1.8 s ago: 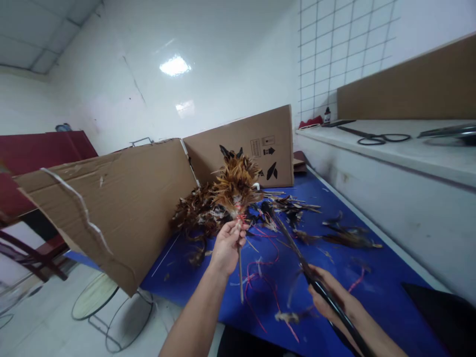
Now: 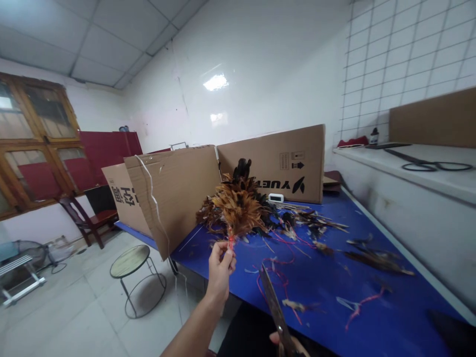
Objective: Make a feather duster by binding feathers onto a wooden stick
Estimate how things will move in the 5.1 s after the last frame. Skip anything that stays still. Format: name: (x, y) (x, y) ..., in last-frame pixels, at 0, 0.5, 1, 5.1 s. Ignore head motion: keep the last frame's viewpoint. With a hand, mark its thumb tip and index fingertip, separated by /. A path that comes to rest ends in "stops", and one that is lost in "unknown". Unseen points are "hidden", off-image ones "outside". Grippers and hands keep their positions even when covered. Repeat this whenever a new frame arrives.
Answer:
brown and black feather duster: (237, 213) (243, 211) (250, 210) (250, 213)
left hand: (233, 248)/(230, 249) (240, 248)/(238, 250) (248, 251)/(245, 252) (250, 253)/(245, 252)

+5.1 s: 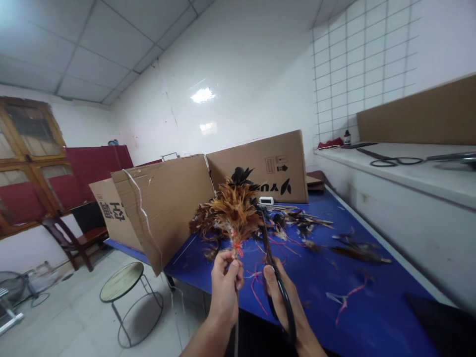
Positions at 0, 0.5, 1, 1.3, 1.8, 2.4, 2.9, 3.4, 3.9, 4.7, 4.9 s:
brown and black feather duster: (237, 218) (237, 219) (236, 216) (237, 217) (245, 218) (253, 217) (255, 219) (253, 223) (262, 228) (273, 232) (276, 233)
large black-handled scissors: hidden hidden (289, 290) (286, 296) (291, 282) (296, 278) (300, 282) (313, 284) (318, 285) (323, 272) (330, 277)
left hand: (239, 258)/(235, 257) (239, 258)/(235, 258) (241, 253)/(235, 246) (244, 255)/(237, 246) (252, 258)/(244, 249) (259, 260)/(250, 252) (261, 262)/(251, 252) (251, 261)/(246, 251) (250, 270)/(248, 259) (258, 277)/(255, 266) (261, 280)/(257, 268)

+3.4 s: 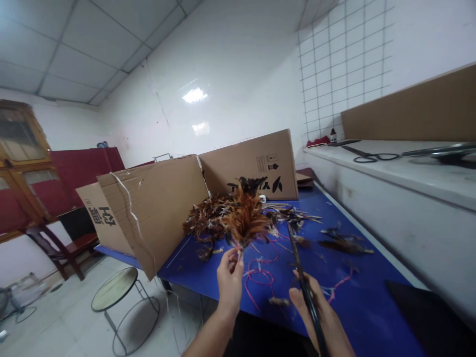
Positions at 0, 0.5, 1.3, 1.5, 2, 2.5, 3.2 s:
brown and black feather duster: (245, 222) (254, 226) (264, 230) (267, 231) (254, 227) (254, 227) (259, 230)
large black-handled scissors: (302, 279) (306, 279) (311, 266) (317, 270) (328, 280) (317, 276) (322, 266)
left hand: (243, 259)/(239, 250) (242, 269)/(240, 258) (250, 275)/(247, 265) (253, 278)/(249, 266) (241, 269)/(233, 256) (241, 273)/(233, 259) (242, 277)/(235, 263)
right hand: (290, 286)/(294, 271) (288, 283)/(309, 264) (301, 265)/(306, 254) (307, 264)/(308, 257) (312, 278)/(321, 265) (300, 273)/(317, 257) (310, 255)/(311, 244)

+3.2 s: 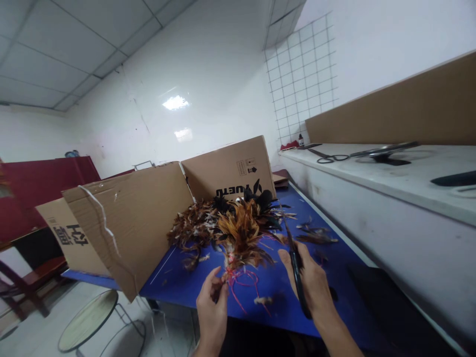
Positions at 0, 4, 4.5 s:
brown and black feather duster: (241, 233) (207, 230) (214, 215)
large black-handled scissors: (295, 260) (286, 280) (291, 269)
left hand: (227, 283)/(220, 269) (211, 258)/(211, 257) (217, 241)/(218, 239)
right hand: (285, 251)/(285, 241) (287, 287)/(289, 274) (290, 268)/(290, 259)

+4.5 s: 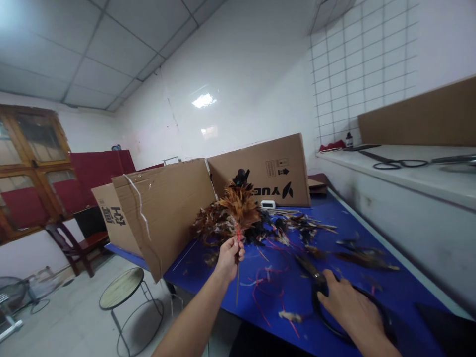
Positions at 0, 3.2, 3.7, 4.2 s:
brown and black feather duster: (239, 214) hidden hidden (343, 166)
large black-handled scissors: (327, 289) (297, 246) stops
left hand: (242, 241)/(243, 239) (254, 238)/(254, 240) stops

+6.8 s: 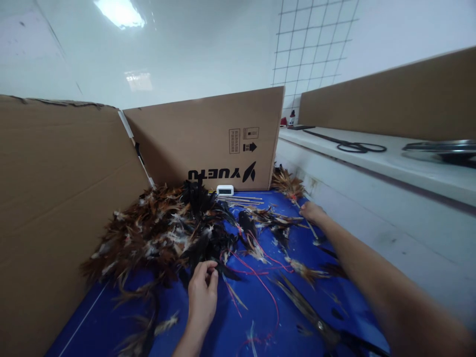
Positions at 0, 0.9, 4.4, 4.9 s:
brown and black feather duster: (291, 188) hidden (317, 202) (317, 202)
large black-handled scissors: (323, 327) (323, 327) hidden outside
red string scraps: (260, 277) (260, 277) (292, 270) (259, 283)
left hand: (216, 269)/(217, 266) (216, 270)/(218, 266) outside/(317, 330) outside

